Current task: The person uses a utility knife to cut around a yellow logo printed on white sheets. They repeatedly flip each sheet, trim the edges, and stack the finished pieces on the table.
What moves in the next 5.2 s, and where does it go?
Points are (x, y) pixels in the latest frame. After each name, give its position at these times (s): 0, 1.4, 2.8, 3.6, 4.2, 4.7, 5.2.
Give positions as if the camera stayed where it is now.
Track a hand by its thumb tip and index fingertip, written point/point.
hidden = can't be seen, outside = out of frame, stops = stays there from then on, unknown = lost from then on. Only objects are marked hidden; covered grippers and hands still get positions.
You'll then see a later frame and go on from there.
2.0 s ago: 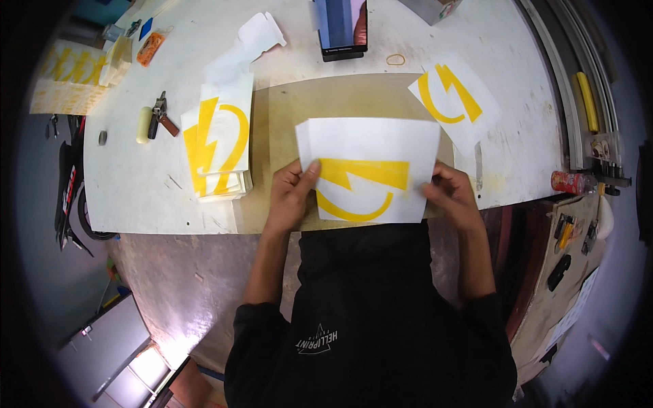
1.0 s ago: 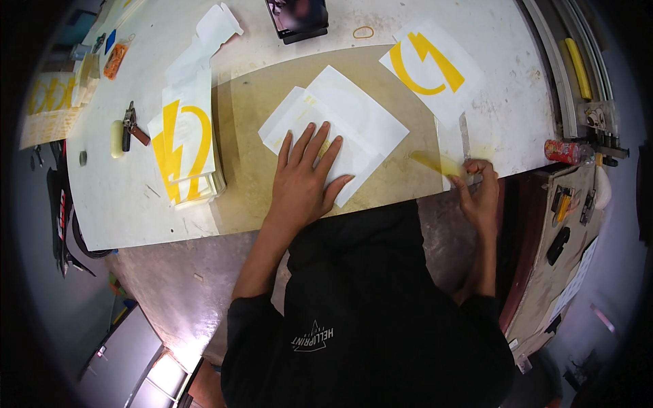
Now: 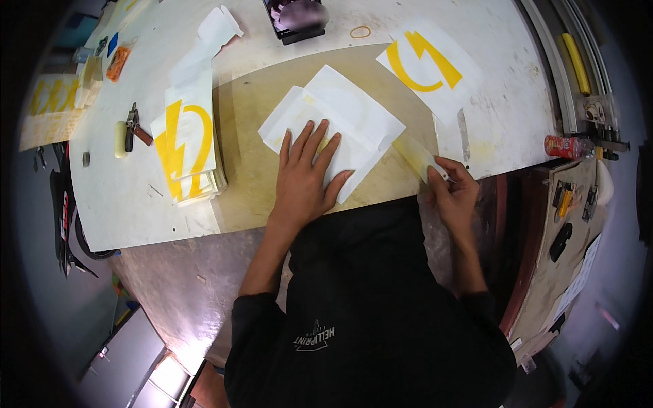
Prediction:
white sheet with yellow logo: (333, 133) (318, 138) (313, 197) (339, 165) (342, 155) (337, 120) (335, 132)
translucent yellow plastic strip: (416, 159) (385, 157) (449, 141) stops
left hand: (346, 172)/(337, 136) (357, 146)/(369, 124) (291, 233)/(295, 201) (292, 159)/(284, 150) (282, 127)/(310, 128) (306, 162)/(276, 132) (329, 176)/(337, 156)
right hand: (432, 169)/(435, 158) (370, 200)/(382, 164) (375, 210)/(374, 201) (394, 165)/(389, 157) (395, 147)/(373, 129) (377, 141)/(380, 128) (371, 177)/(371, 157)

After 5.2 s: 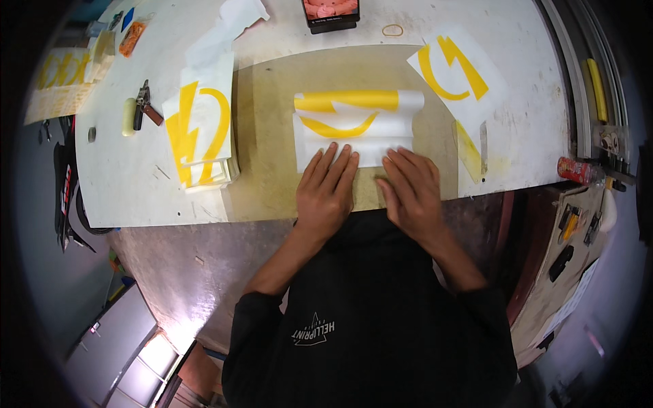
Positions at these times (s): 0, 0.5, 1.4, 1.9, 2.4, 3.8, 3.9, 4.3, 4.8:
white sheet with yellow logo: (356, 130) (358, 130) (356, 122) (351, 118) (351, 122) (357, 143) stops
left hand: (345, 174)/(355, 155) (324, 200)/(315, 168) (331, 170)/(325, 138) (336, 173)/(315, 98) (336, 173)/(319, 88) (327, 192)/(327, 175) (328, 192)/(327, 175) (318, 193)/(320, 176) (366, 199)/(360, 168)
right hand: (388, 179)/(391, 160) (344, 201)/(349, 176) (394, 109)/(410, 84) (329, 123)/(325, 90) (392, 127)/(391, 92) (388, 189)/(387, 171) (382, 190)/(380, 172) (400, 187)/(402, 164) (374, 159)/(369, 131)

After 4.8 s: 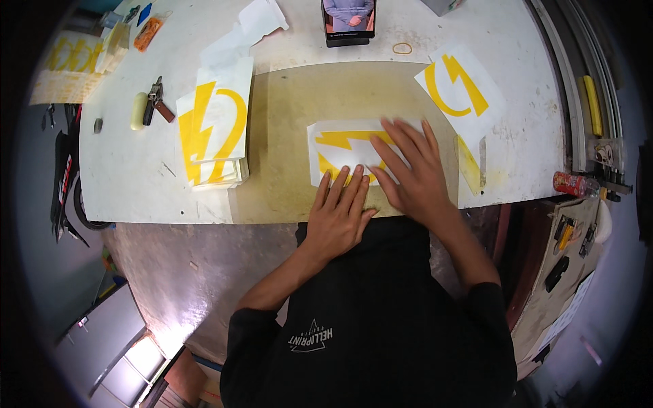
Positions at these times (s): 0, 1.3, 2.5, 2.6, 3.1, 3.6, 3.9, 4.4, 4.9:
white sheet with yellow logo: (362, 152) (365, 152) (370, 153) (366, 152) (378, 152) (382, 152) (376, 167) (373, 160) (371, 161)
translucent yellow plastic strip: (468, 165) (464, 166) (384, 172) (413, 163) (375, 166) (371, 226) (379, 229) (377, 224) (377, 222)
left hand: (369, 209)/(365, 179) (358, 177)/(339, 128) (368, 181)/(340, 136) (368, 181)/(339, 136) (368, 149)/(364, 119) (364, 161)/(372, 126) (366, 193)/(369, 161) (373, 198)/(372, 162) (372, 189)/(369, 162)
right hand: (379, 169)/(376, 142) (460, 177)/(475, 174) (399, 188)/(402, 187) (419, 180)/(422, 179) (401, 169)/(398, 159) (405, 231)/(394, 218) (405, 236)/(393, 223) (401, 226)/(391, 217) (400, 225)/(389, 215)

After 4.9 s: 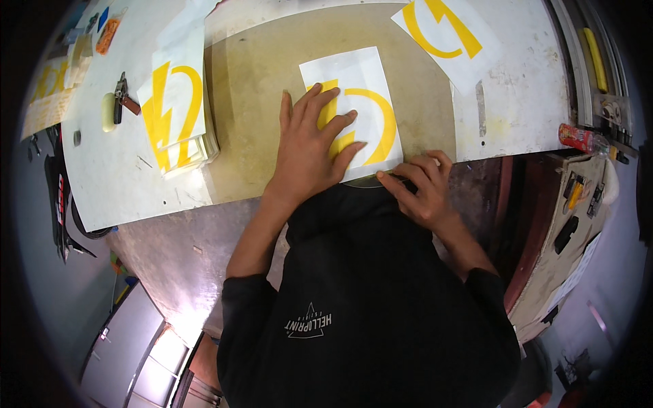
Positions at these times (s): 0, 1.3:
translucent yellow plastic strip: (364, 184) (395, 143)
left hand: (358, 146)/(351, 116) (364, 166)/(353, 115)
right hand: (393, 183)/(379, 174) (425, 138)/(419, 123)

